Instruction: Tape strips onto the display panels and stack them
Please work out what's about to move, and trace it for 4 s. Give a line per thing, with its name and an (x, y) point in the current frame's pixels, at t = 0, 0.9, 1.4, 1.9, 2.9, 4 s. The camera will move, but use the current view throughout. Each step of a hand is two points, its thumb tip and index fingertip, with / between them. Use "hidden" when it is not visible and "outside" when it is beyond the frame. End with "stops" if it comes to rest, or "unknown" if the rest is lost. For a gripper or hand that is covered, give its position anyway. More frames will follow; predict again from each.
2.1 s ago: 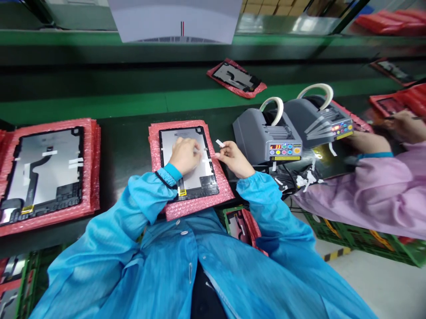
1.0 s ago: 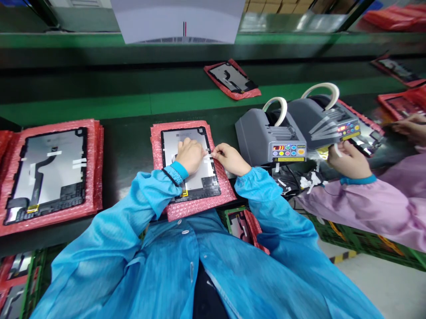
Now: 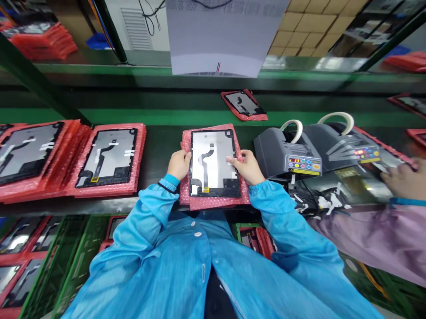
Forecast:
display panel on pink bubble wrap: (214, 163) (109, 162) (105, 159) stops
display panel on pink bubble wrap: (244, 104) (244, 104) (230, 110) (213, 118) (211, 166) (212, 169)
white tape strip: hidden hidden hidden hidden (253, 159) (205, 150)
left hand: (188, 154)/(188, 162) (102, 145)/(101, 150) (144, 168)/(149, 163) (183, 133)/(180, 131) (196, 163)/(200, 161) (203, 171)/(207, 158)
right hand: (228, 157)/(233, 156) (186, 120)/(189, 123) unknown

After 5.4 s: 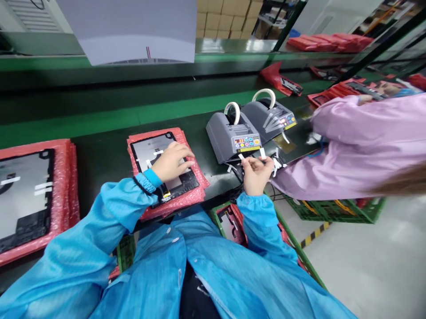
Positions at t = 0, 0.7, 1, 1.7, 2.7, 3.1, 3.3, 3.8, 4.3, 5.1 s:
display panel on pink bubble wrap: (164, 167) (165, 167) (166, 167) (166, 167) (166, 168) (166, 168) (166, 167) (167, 169) (165, 166) outside
white tape strip: (242, 158) (189, 158) (187, 160) (186, 162) (38, 190) stops
white tape strip: (262, 153) (194, 138) (192, 140) (189, 143) (181, 154) (182, 157) (182, 157) (38, 184) stops
left hand: (196, 162)/(195, 160) (181, 157)/(177, 163) (179, 158)/(177, 164) (179, 159)/(179, 165) (177, 151)/(175, 157) (177, 154)/(174, 161) (176, 156)/(174, 162) (144, 157)/(140, 160) (126, 169)/(130, 176) outside
right hand: (241, 158)/(258, 159) (185, 154)/(197, 144) (183, 156)/(193, 145) (182, 160)/(191, 147) (181, 150)/(185, 153) (182, 155)/(186, 156) (182, 156)/(187, 157) (183, 149)/(191, 154) (170, 148)/(175, 145) (87, 212)/(91, 200)

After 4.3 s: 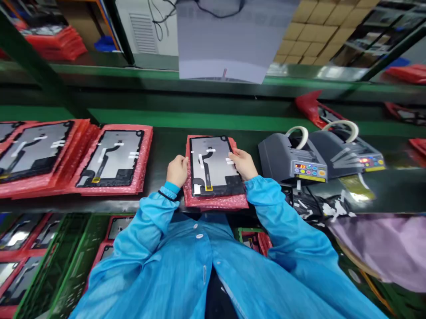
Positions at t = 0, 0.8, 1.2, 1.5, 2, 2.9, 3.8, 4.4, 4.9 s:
display panel on pink bubble wrap: (216, 166) (109, 156) (116, 153) stops
display panel on pink bubble wrap: hidden (208, 163) (220, 169) (220, 169) (219, 169) stops
white tape strip: hidden hidden (299, 184) (315, 188) (322, 186) (256, 154) (244, 156) (242, 159) (236, 163)
white tape strip: hidden hidden hidden hidden (302, 183) (241, 165) (234, 168) stops
left hand: (185, 158)/(186, 164) (100, 155)/(99, 148) (214, 169)/(214, 167) (218, 163)/(218, 162) (227, 163)/(227, 162) (237, 164)/(233, 167) (229, 166)/(225, 170) (228, 168)/(225, 171) (233, 159)/(229, 162)
right hand: (225, 152)/(229, 150) (159, 179)/(161, 172) (305, 184)/(297, 193) (321, 189)/(312, 194) (307, 182)/(319, 193) (245, 164)/(259, 160) (236, 167)/(247, 160) (233, 169)/(245, 162) (241, 159)/(241, 164)

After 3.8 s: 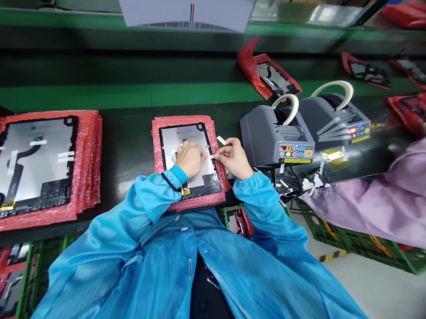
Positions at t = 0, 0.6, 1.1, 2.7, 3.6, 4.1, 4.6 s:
display panel on pink bubble wrap: (190, 161) (189, 161) (189, 161) (193, 160) (26, 170) (16, 173) (16, 173)
display panel on pink bubble wrap: (276, 79) (276, 79) (276, 79) (276, 79) (276, 79) (207, 70) hidden
white tape strip: (222, 140) (220, 143) (212, 152) (59, 155) stops
white tape strip: (210, 157) (208, 158) (60, 160) stops
left hand: (205, 155)/(202, 160) (204, 157)/(201, 160) (208, 147)/(205, 151) (156, 158)/(157, 163) outside (135, 155)/(138, 149) (149, 159)/(154, 156)
right hand: (213, 155)/(225, 145) (210, 157)/(223, 146) (215, 149)/(217, 154) (212, 146)/(216, 149) (127, 106)/(134, 112) (219, 79)/(230, 71) unknown

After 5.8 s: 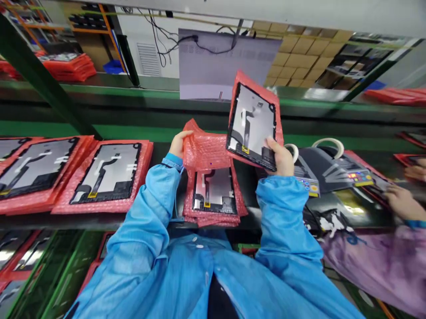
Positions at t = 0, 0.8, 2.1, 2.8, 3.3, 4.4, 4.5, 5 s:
display panel on pink bubble wrap: (254, 126) (228, 177) (212, 182) (213, 184) (211, 183) (217, 183) stops
loose pink bubble wrap sheet: (206, 151) (199, 187) (189, 205) (189, 205) hidden hidden hidden hidden
white tape strip: hidden (293, 204) (214, 168) (207, 170) (208, 169) hidden hidden hidden
white tape strip: hidden hidden hidden hidden (290, 198) (320, 202) (308, 196) (255, 170)
white tape strip: hidden hidden hidden hidden hidden (295, 197) (281, 198) (237, 181)
left hand: (193, 134)/(196, 136) (197, 184)/(195, 180) (206, 186)/(211, 176) (206, 187)/(211, 176) (210, 182)/(215, 166) (245, 187)/(246, 181) (251, 188)/(251, 183) (234, 179)/(228, 183)
right hand: (264, 136)/(262, 140) (238, 180)/(241, 182) (218, 168)/(221, 172) (209, 169)/(213, 171) (282, 203)/(277, 214) (297, 199)/(315, 208) (285, 198)/(304, 201) (244, 181)/(256, 176)

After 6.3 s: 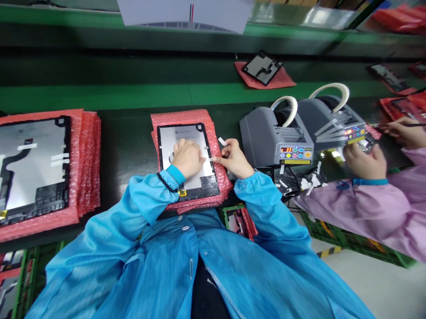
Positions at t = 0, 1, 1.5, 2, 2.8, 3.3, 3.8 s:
white tape strip: (222, 142) (208, 149) (208, 152) (207, 154) (207, 166) stops
left hand: (202, 157)/(199, 158) (202, 149)/(198, 154) (203, 149)/(200, 154) (204, 150)/(199, 158) (161, 163)/(159, 172) (159, 152)/(162, 160) (162, 155)/(161, 161)
right hand: (211, 158)/(223, 146) (212, 150)/(214, 153) (210, 151)/(213, 154) (211, 153)/(213, 156) (216, 155)/(219, 158) (211, 152)/(214, 156) (208, 159)/(207, 147)

